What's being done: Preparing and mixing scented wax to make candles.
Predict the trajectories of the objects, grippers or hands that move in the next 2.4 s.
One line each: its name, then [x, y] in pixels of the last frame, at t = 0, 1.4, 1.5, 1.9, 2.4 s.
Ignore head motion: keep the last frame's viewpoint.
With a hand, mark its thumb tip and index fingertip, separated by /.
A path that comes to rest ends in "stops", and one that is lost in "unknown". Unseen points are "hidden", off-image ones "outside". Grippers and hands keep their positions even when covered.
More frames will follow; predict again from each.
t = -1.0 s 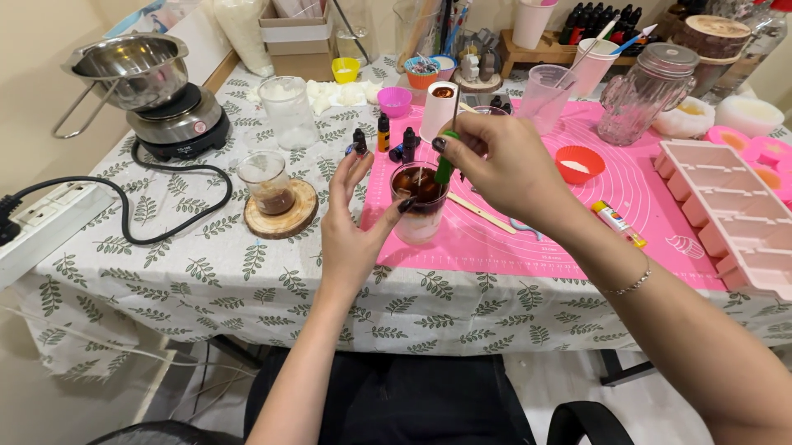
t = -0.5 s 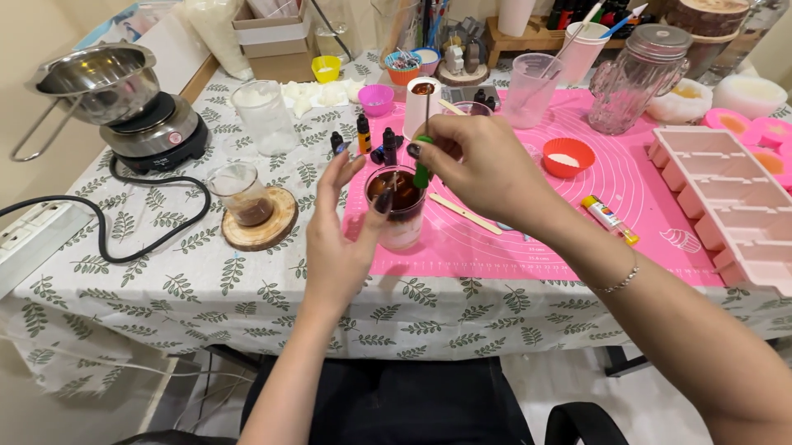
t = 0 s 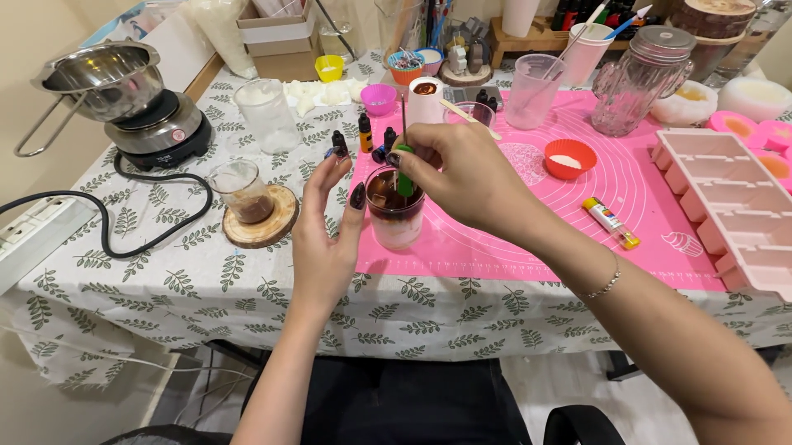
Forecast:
green-handled metal needle tool: [405, 167] [382, 155] stops
left hand: [361, 200]/[330, 157] [412, 219]/[337, 149] [413, 220]/[336, 149] [411, 240]/[340, 155] [406, 250]/[349, 172]
right hand: [403, 159]/[413, 157] [376, 148]/[395, 152] stops

